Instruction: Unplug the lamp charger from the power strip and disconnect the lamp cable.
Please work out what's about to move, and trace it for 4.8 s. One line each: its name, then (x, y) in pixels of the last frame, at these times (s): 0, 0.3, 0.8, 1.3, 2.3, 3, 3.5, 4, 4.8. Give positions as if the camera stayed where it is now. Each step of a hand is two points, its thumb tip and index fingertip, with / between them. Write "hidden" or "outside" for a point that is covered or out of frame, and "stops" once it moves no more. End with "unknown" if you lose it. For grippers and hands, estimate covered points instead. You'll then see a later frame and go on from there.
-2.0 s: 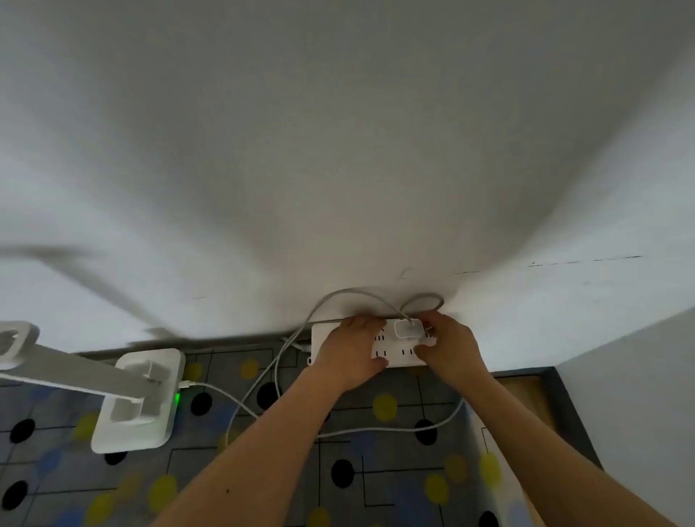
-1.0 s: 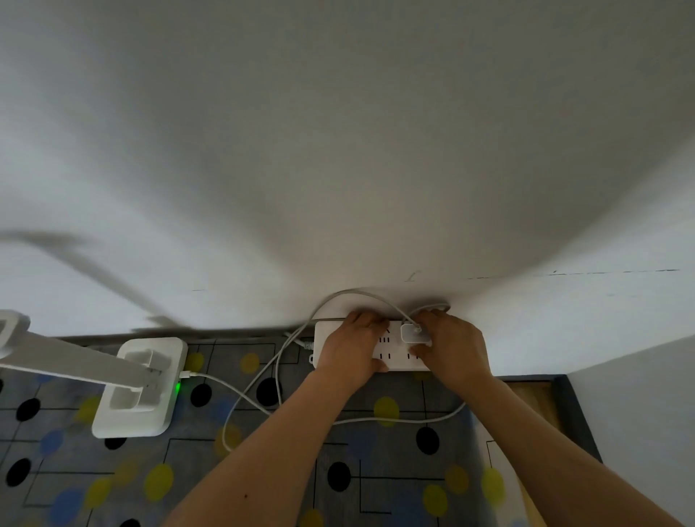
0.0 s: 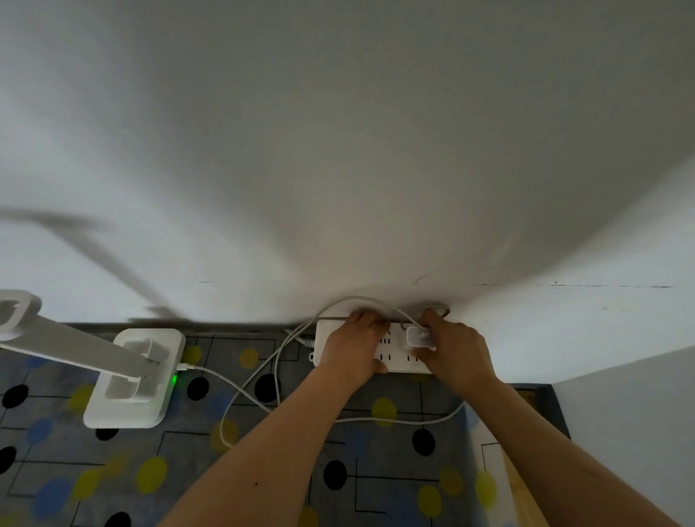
white charger with cable: (419, 337) (427, 336) (401, 346) (329, 401) (266, 456) (274, 515) stops
left hand: (385, 361)/(388, 315) (380, 356)/(382, 315) (346, 332)/(350, 321) (290, 346)/(308, 341) (177, 381)/(164, 406) (176, 390)/(159, 347) (164, 391)/(140, 336) (168, 390)/(156, 339) (169, 394)/(158, 336)
right hand: (410, 347)/(420, 325) (416, 349)/(427, 331) (390, 366)/(403, 347) (318, 435)/(329, 407) (244, 419)/(237, 416) (193, 373)/(193, 365) (191, 360)/(188, 355) (193, 363)/(188, 354) (199, 374)/(195, 355)

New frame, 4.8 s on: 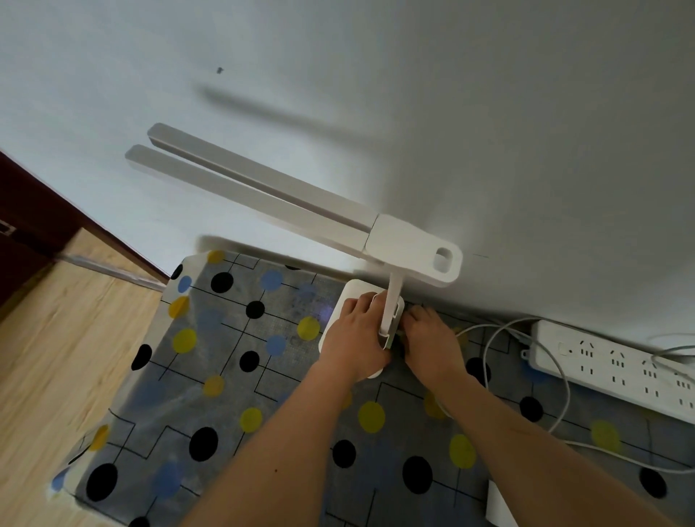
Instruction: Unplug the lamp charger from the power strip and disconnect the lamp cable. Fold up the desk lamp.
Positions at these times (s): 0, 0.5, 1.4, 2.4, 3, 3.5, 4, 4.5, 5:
white folding desk lamp: (391, 303) (391, 303) (416, 327) (435, 335) (441, 348) (434, 340) (433, 341) (429, 339) (426, 342)
left hand: (390, 349)/(385, 292) (392, 366)/(380, 292) (393, 390)/(392, 318) (439, 368)/(420, 367) (397, 309)/(359, 257) (392, 313)/(350, 259) (405, 327)/(360, 258) (396, 302)/(381, 274) (409, 300)/(401, 276)
right hand: (408, 337)/(402, 318) (407, 340)/(419, 296) (403, 353)/(402, 352) (419, 364)/(421, 332) (425, 359)/(428, 315) (426, 356)/(421, 314) (423, 355)/(418, 304) stops

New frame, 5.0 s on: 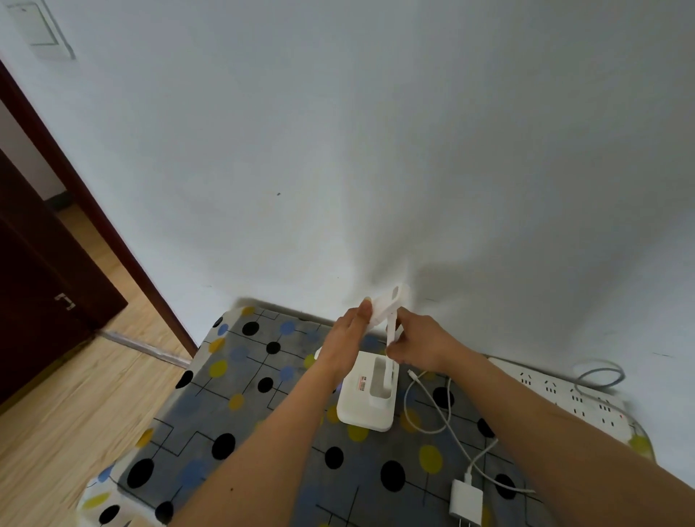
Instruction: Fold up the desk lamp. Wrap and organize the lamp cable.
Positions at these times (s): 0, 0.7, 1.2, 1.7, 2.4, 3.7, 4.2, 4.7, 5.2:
white folding desk lamp: (388, 342) (385, 346) (385, 348) (364, 326) (349, 322) stops
white charger with cable: (466, 493) (466, 493) (466, 493) (466, 493) (466, 493) (471, 492) (494, 472) (465, 413) (469, 387)
left hand: (368, 299)/(372, 302) (377, 302)/(394, 314) (379, 305)/(395, 319) (352, 282)/(373, 294) (329, 281)/(338, 292) (478, 463)/(469, 459) (496, 436)/(501, 445) (501, 389)/(499, 386) (495, 377)/(494, 349)
right hand: (384, 350)/(385, 321) (386, 350)/(386, 318) (384, 348)/(387, 319) (353, 323)/(366, 303) (360, 325)/(367, 306) (531, 453)/(526, 449) (519, 425)/(500, 412) (518, 372)/(527, 376) (509, 313)/(516, 326)

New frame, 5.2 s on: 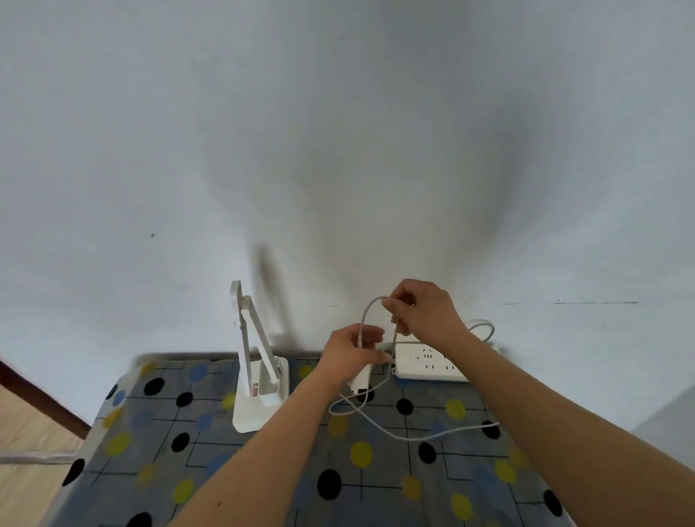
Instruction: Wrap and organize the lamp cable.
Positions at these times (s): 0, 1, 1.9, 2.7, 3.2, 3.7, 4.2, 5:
white charger with cable: (362, 372) (364, 301) (349, 328) (356, 318) (360, 326) (365, 325) (360, 305) (353, 316)
left hand: (388, 357)/(384, 334) (363, 253)/(370, 279) (380, 315)/(373, 314) (376, 292)/(376, 297) (393, 315)/(388, 305) (394, 293)/(384, 313) (367, 270)/(380, 277) (392, 306)/(386, 291)
right hand: (384, 299)/(391, 308) (379, 361)/(373, 350) (397, 304)/(406, 320) (421, 321)/(418, 336) (406, 263)/(400, 280) (402, 260)/(395, 274) (372, 346)/(368, 342) (413, 321)/(419, 338)

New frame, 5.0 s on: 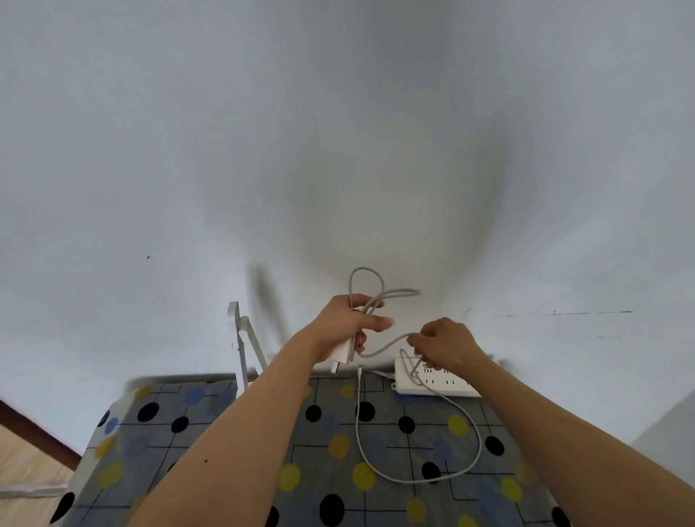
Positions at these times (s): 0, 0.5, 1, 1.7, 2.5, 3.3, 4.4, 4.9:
white charger with cable: (352, 335) (365, 337) (366, 328) (348, 316) (358, 334) (361, 329) (347, 305) (349, 329)
left hand: (391, 323)/(385, 308) (399, 346)/(386, 339) (387, 311)/(387, 332) (371, 277)/(368, 299) (396, 345)/(381, 341) (399, 327)/(392, 331) (360, 281)/(364, 296) (374, 310)/(376, 329)
right hand: (413, 337)/(419, 355) (396, 308)/(396, 311) (396, 295)/(390, 301) (390, 358)/(389, 363) (408, 312)/(404, 324) (396, 296)/(398, 304) (386, 370)/(394, 379) (420, 317)/(436, 340)

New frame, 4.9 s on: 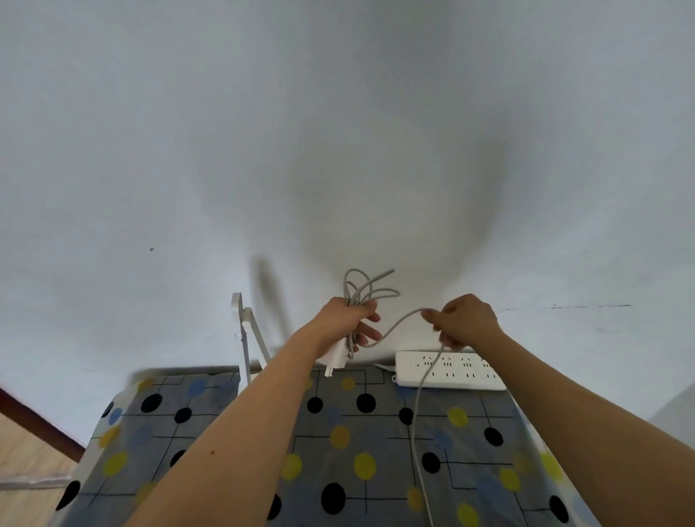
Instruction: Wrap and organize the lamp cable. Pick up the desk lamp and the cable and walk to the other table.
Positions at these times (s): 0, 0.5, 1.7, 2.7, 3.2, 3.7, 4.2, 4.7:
white folding desk lamp: (249, 349) (249, 349) (249, 349) (249, 349) (249, 349) (203, 365) (199, 356) (265, 339)
white charger with cable: (351, 321) (362, 327) (353, 305) (350, 315) (217, 301) (189, 353) (192, 350) (259, 324)
left hand: (376, 302)/(378, 321) (403, 324)/(394, 327) (392, 295)/(378, 303) (372, 313)/(372, 316) (243, 295)/(238, 316) (211, 343)/(207, 356) (213, 343)/(206, 359) (278, 321)/(276, 330)
right hand: (421, 310)/(437, 332) (407, 284)/(404, 283) (409, 323)/(443, 344) (395, 290)/(384, 282) (310, 325)/(302, 325) (264, 358)/(256, 340) (249, 356)/(258, 342) (322, 334)/(329, 322)

